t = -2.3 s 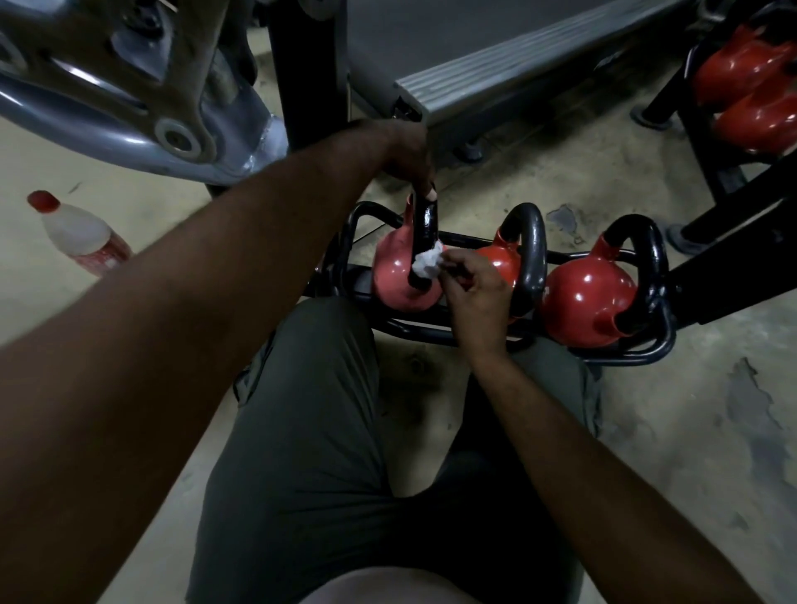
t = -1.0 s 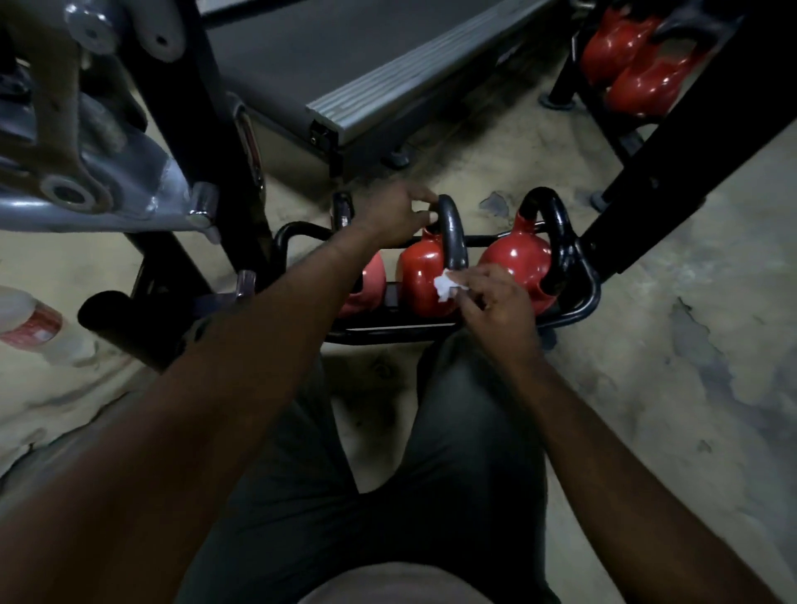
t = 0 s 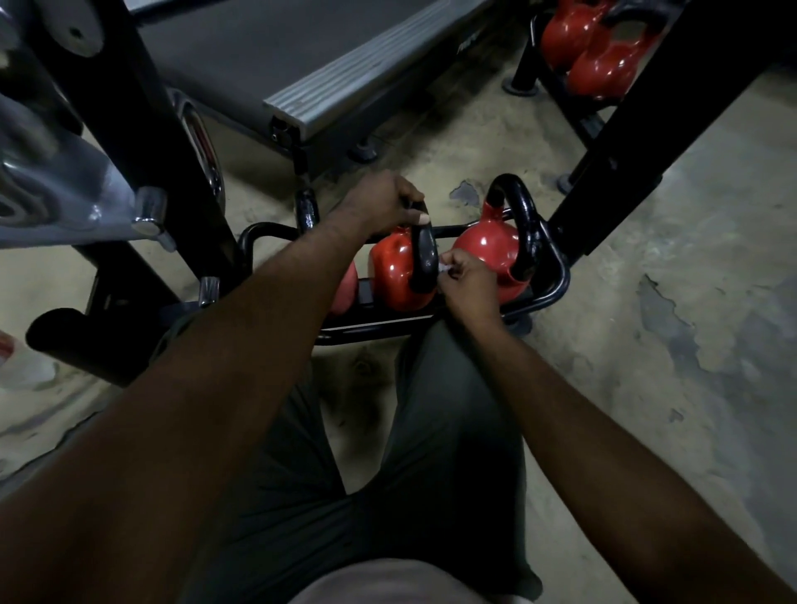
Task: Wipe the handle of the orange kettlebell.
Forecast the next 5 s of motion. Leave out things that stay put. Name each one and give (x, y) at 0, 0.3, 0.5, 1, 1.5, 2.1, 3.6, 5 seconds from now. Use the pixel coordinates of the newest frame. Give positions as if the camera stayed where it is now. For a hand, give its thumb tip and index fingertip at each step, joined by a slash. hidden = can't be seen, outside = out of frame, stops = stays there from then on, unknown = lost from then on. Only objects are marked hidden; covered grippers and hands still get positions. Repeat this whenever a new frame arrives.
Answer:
crumpled white wipe: (443, 268) (430, 243) (416, 232) (403, 221) (408, 200) (425, 197) (396, 214) (401, 193)
left hand: (425, 219)/(419, 197) (412, 213)/(415, 195) (402, 259)/(404, 237) (424, 322)/(431, 267) (428, 298)/(438, 250) (430, 270)/(434, 239) (431, 263)/(433, 236) (431, 291)/(446, 254)
right hand: (439, 279)/(434, 273) (432, 255)/(431, 248) (421, 240)/(420, 216) (405, 219)/(405, 213) (408, 199)/(410, 195) (426, 201)/(426, 194) (392, 218)/(395, 205) (401, 195)/(400, 188)

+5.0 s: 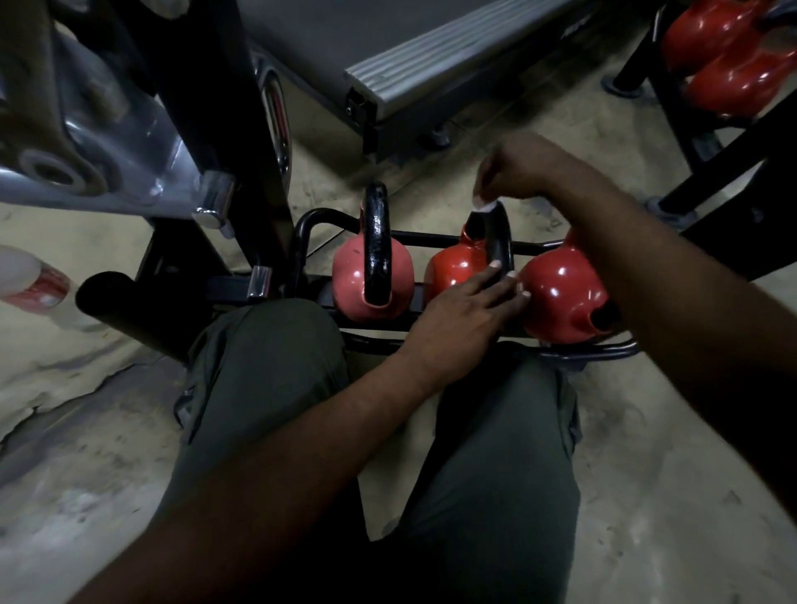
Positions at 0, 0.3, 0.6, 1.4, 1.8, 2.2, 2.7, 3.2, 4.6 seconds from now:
crumpled white wipe: (483, 204) (472, 230) (499, 197) (506, 217) (491, 230) (477, 242) (511, 211) (519, 270) (518, 253)
left hand: (498, 327)/(524, 288) (488, 321)/(512, 298) (487, 322)/(512, 297) (496, 353)/(521, 307) (491, 355)/(516, 309) (497, 355)/(519, 312) (487, 356)/(513, 314) (465, 263)/(491, 236) (512, 215)/(510, 210)
right hand: (483, 206)/(483, 197) (475, 236)/(466, 226) (504, 196)/(503, 198) (507, 216)/(508, 214) (478, 230)/(474, 223) (477, 241)/(477, 229) (506, 220)/(492, 222) (514, 270)/(515, 272) (515, 258)/(495, 259)

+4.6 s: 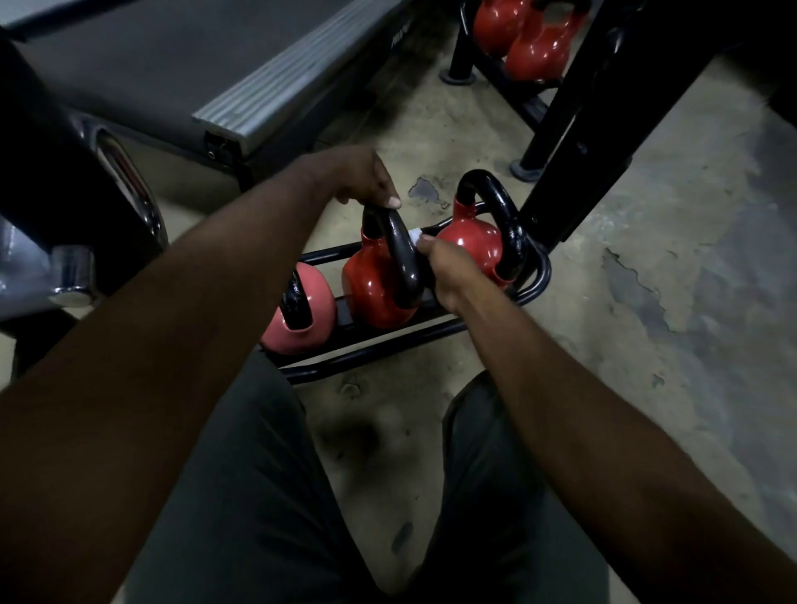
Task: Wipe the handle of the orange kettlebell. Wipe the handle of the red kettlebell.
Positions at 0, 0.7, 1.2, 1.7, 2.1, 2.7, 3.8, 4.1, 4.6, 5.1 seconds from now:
crumpled white wipe: (416, 237) (407, 283) (404, 306) (391, 282) (426, 282) (510, 239) (519, 275) (529, 263) (524, 217) (530, 234)
left hand: (399, 205)/(396, 201) (397, 201)/(395, 197) (409, 209)/(402, 203) (407, 208)/(401, 203) (403, 212)/(398, 208) (515, 185)/(498, 162) (515, 191)/(501, 168) (515, 190)/(500, 166) (515, 189)/(498, 166) (495, 244)/(490, 233)
right hand: (414, 242)/(398, 249) (411, 286)/(420, 286) (417, 308)/(410, 303) (417, 271)/(400, 260) (424, 276)/(420, 269) (506, 239)/(509, 224) (527, 274)/(525, 267) (533, 265)/(527, 264) (527, 212)/(525, 217) (530, 236)/(527, 227)

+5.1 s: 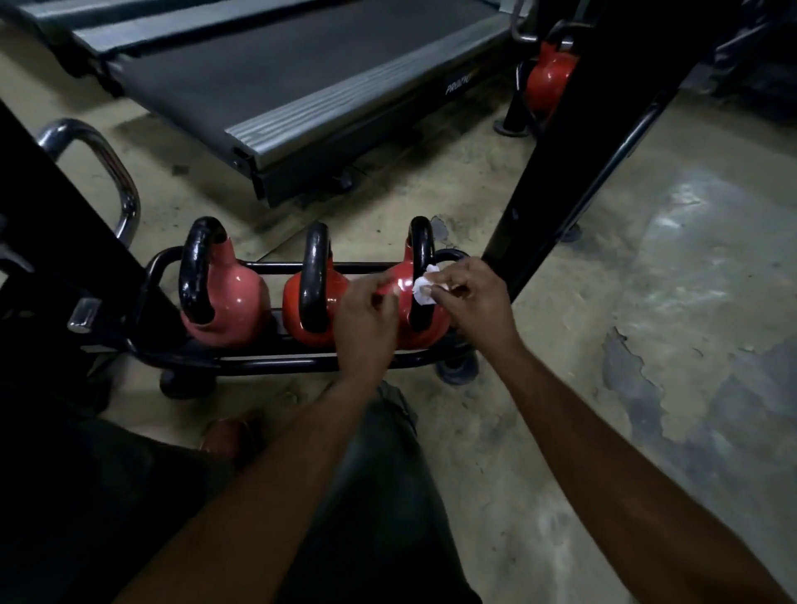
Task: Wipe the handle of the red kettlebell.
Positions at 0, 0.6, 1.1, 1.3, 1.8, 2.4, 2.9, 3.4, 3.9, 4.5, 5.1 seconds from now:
crumpled white wipe: (427, 286) (426, 233) (438, 237) (426, 219) (430, 214) (409, 244) (408, 219) (436, 227) (435, 221) (432, 225) (428, 229)
left hand: (391, 288)/(393, 277) (425, 305)/(429, 279) (412, 294)/(423, 274) (425, 282)/(430, 253) (433, 285)/(434, 250) (434, 286)/(436, 247) (436, 286)/(433, 250) (421, 327)/(423, 281) (424, 319)/(424, 282) (424, 325)/(425, 281) (419, 326)/(425, 280)
right hand: (427, 288)/(426, 279) (426, 232)/(429, 235) (436, 238)/(441, 238) (423, 221)/(429, 222) (432, 217)/(429, 219) (402, 248)/(400, 239) (411, 218)/(429, 218) (432, 241)/(423, 234) (437, 229)/(428, 221) (416, 235)/(412, 235) (431, 233)/(422, 228)

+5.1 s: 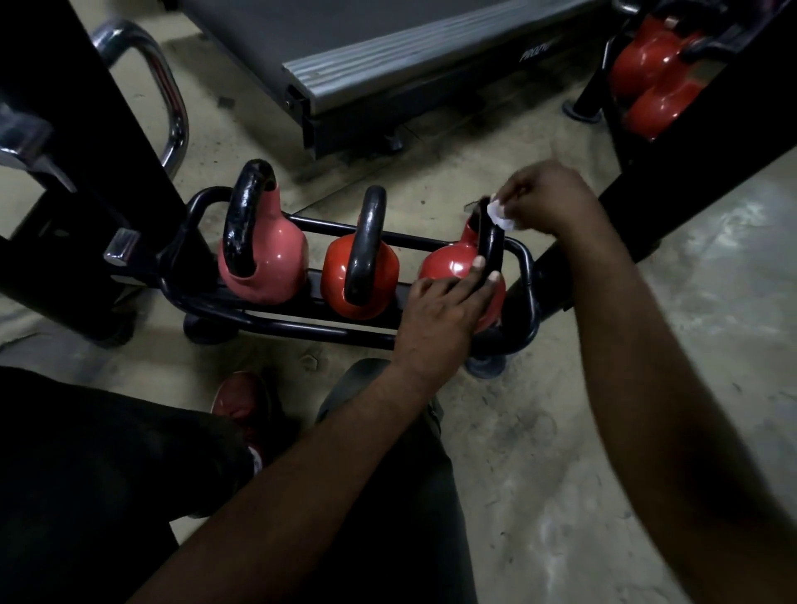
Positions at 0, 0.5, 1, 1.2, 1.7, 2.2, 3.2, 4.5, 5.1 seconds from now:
crumpled white wipe: (499, 214) (475, 224) (506, 232) (487, 235) (497, 235) (506, 234) hidden (464, 296) (505, 273)
left hand: (470, 320)/(488, 271) (477, 314)/(489, 274) (470, 337)/(490, 287) (468, 368)/(493, 320) (469, 368)/(494, 316) (460, 360)/(486, 316) (455, 385)/(480, 342) (497, 226)/(490, 207) (502, 221)/(495, 203)
right hand: (502, 219)/(493, 212) (491, 240)/(477, 244) (501, 239)/(487, 233) (487, 231)/(491, 231) (472, 250)/(475, 245) (498, 248)/(491, 241) (471, 253)/(474, 248) (464, 285)/(472, 277) (493, 280)/(492, 269)

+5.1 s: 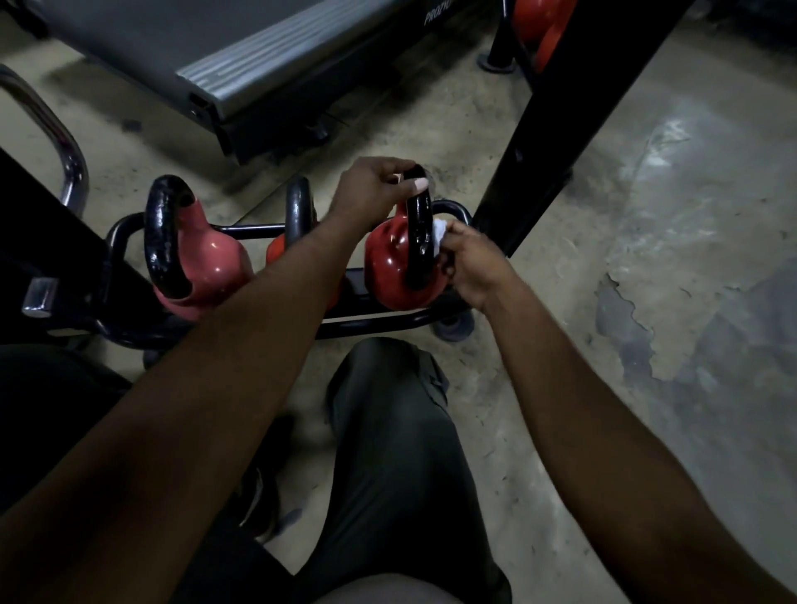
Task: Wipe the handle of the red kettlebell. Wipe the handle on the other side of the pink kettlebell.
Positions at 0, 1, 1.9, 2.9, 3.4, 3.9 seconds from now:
crumpled white wipe: (440, 234) (411, 288) (438, 268) (436, 280) (438, 271) (457, 251)
left hand: (425, 184)/(416, 168) (433, 198)/(433, 180) (430, 199)/(428, 184) (423, 199)/(427, 183) (416, 197)/(425, 180) (394, 209)/(433, 198)
right hand: (431, 244)/(426, 233) (415, 286)/(420, 285) (433, 267)/(431, 259) (435, 284)/(441, 278) (431, 255)/(421, 240) (464, 263)/(457, 242)

